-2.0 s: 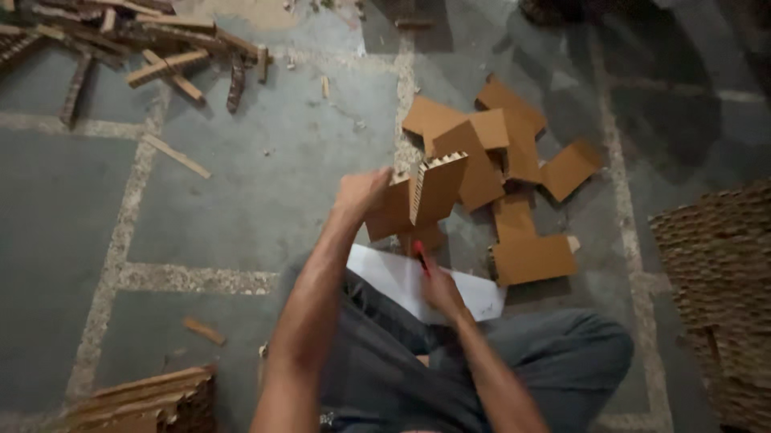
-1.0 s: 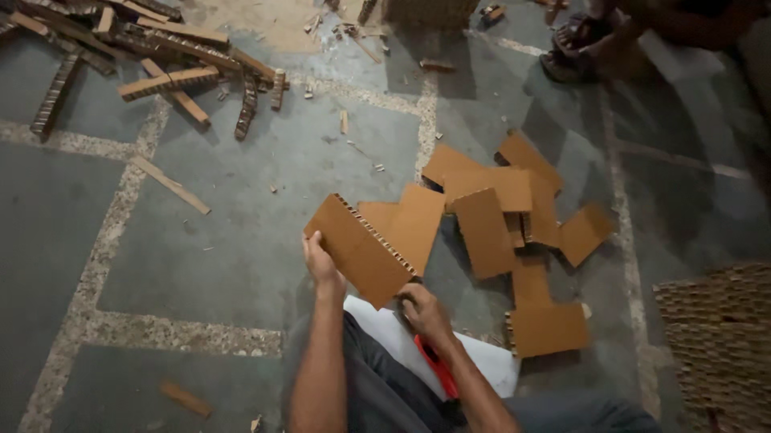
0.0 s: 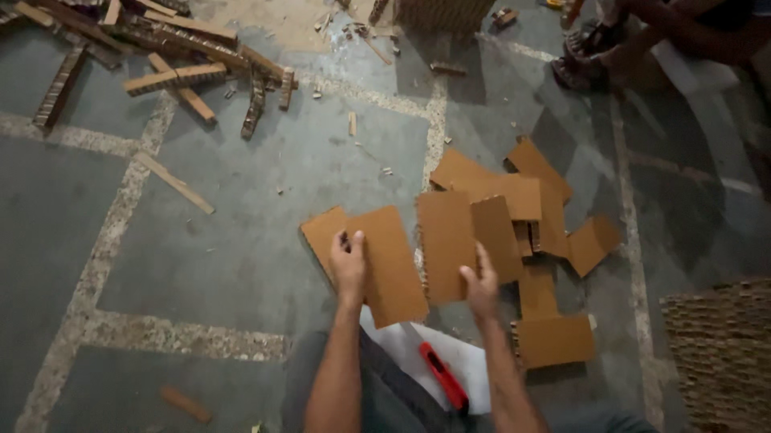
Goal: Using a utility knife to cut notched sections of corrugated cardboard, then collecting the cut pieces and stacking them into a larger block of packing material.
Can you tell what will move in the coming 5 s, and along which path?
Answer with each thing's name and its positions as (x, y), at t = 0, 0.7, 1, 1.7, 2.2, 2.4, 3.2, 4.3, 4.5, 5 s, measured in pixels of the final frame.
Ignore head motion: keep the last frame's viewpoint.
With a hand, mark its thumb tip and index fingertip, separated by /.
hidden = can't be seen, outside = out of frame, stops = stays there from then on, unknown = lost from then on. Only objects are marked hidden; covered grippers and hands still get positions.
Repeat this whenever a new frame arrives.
rectangular cardboard piece: (447, 244) (430, 304) (430, 298) (450, 275) (396, 263) (395, 263) (391, 245) (399, 243) (400, 241) hidden
rectangular cardboard piece: (388, 265) (391, 301) (379, 298) (384, 282) (380, 246) (383, 246) (395, 233) (399, 231) (398, 228) hidden
rectangular cardboard piece: (496, 237) (496, 237) (496, 237) (496, 237) (496, 237) (496, 237) (414, 249) (417, 246) (418, 245) hidden
rectangular cardboard piece: (554, 340) (554, 340) (554, 340) (554, 340) (554, 340) (554, 340) (540, 341) (530, 304) (439, 278) (412, 244)
rectangular cardboard piece: (536, 292) (536, 292) (536, 292) (536, 292) (536, 292) (536, 292) (536, 292) (498, 300) (421, 276) (398, 244)
left hand: (352, 233)/(347, 231) (368, 246)/(386, 247) (355, 242)/(379, 250) (351, 243)/(366, 238) (404, 263)/(386, 238) (401, 266)/(373, 233) (422, 281)/(399, 234) (424, 276)/(398, 232) (427, 267)/(398, 232) (425, 273)/(392, 227)
right hand: (464, 266)/(478, 239) (450, 331)/(459, 314) (455, 325)/(463, 312) (482, 302)/(484, 286) (434, 278)/(445, 260) (466, 261)/(506, 227) (538, 350)/(531, 304) (531, 307)/(541, 291) (457, 282)/(466, 266) (446, 237)/(447, 224)

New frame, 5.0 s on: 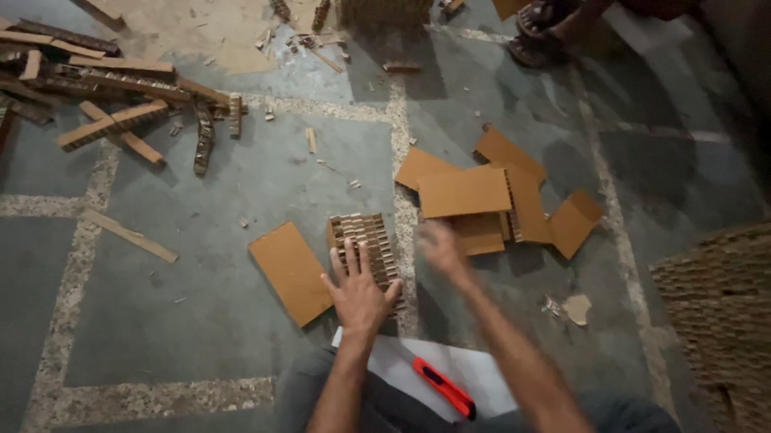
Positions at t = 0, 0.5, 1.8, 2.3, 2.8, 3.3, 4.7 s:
rectangular cardboard piece: (381, 259) (366, 232) hidden hidden hidden hidden hidden
rectangular cardboard piece: (369, 259) (362, 237) hidden hidden hidden hidden hidden
rectangular cardboard piece: (464, 192) (451, 201) hidden hidden hidden hidden hidden
rectangular cardboard piece: (528, 208) (528, 208) (528, 208) (517, 197) (513, 204) (479, 221) hidden
rectangular cardboard piece: (505, 226) (505, 226) (505, 226) (505, 226) (505, 226) (456, 221) hidden
rectangular cardboard piece: (510, 155) (510, 155) (510, 155) (510, 155) (510, 155) (510, 155) (509, 136)
block of stacked cardboard pieces: (363, 262) (364, 254) (368, 263) (368, 259) (369, 260) (371, 258) (380, 252)
right hand: (422, 242)/(422, 228) (462, 211)/(466, 176) (443, 266)/(462, 236) (496, 222)/(527, 204) (508, 212)/(515, 213) (481, 233)/(473, 227) (515, 178)/(529, 149)

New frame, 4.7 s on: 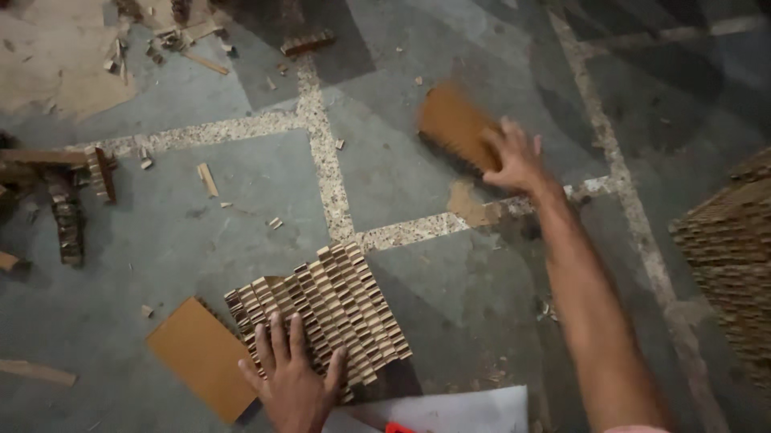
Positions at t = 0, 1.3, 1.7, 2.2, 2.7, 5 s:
rectangular cardboard piece: (461, 129) (422, 309) (423, 333) (478, 321) (474, 347) hidden
block of stacked cardboard pieces: (319, 322) (346, 319) (354, 316) (392, 300) (395, 321) outside
left hand: (341, 348)/(293, 315) (296, 346)/(250, 326) (313, 353)/(277, 326) (339, 372)/(307, 331) (330, 356)/(316, 327) outside
right hand: (490, 165)/(501, 124) (409, 287)/(421, 268) (410, 302)/(416, 279) (433, 337)/(441, 319) (444, 323)/(451, 308) unknown

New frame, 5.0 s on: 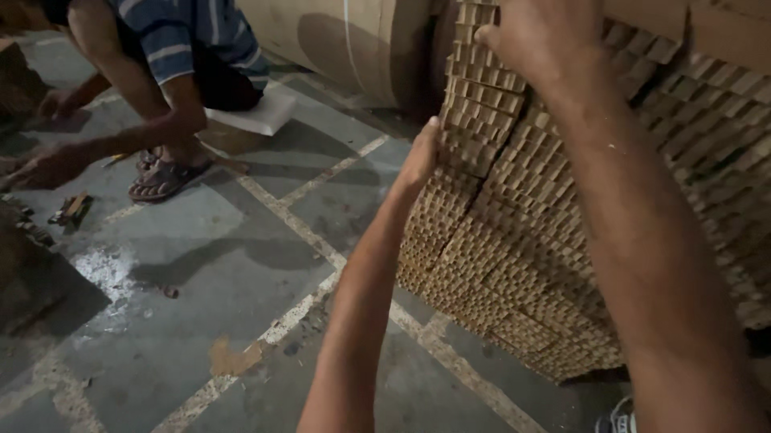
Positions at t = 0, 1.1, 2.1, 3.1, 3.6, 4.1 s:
block of stacked cardboard pieces: (484, 90) (469, 56) hidden hidden hidden hidden
left hand: (438, 123)/(446, 125) (460, 150)/(470, 93) outside outside outside unknown

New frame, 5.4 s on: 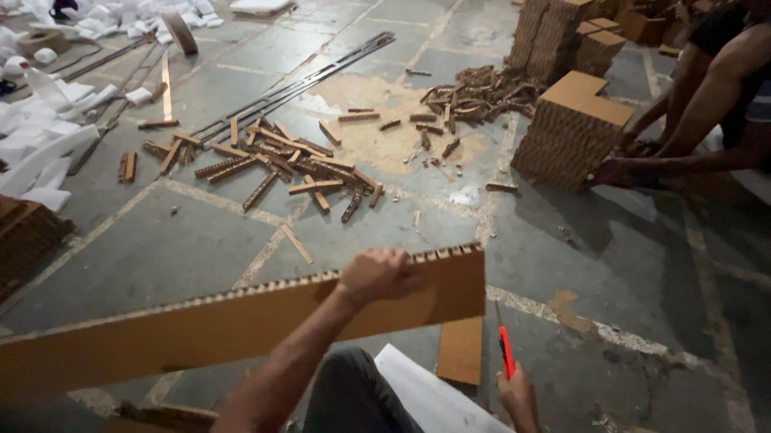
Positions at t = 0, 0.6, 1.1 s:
left hand: (420, 280)/(396, 263) (417, 313)/(402, 302) (419, 312)/(406, 302)

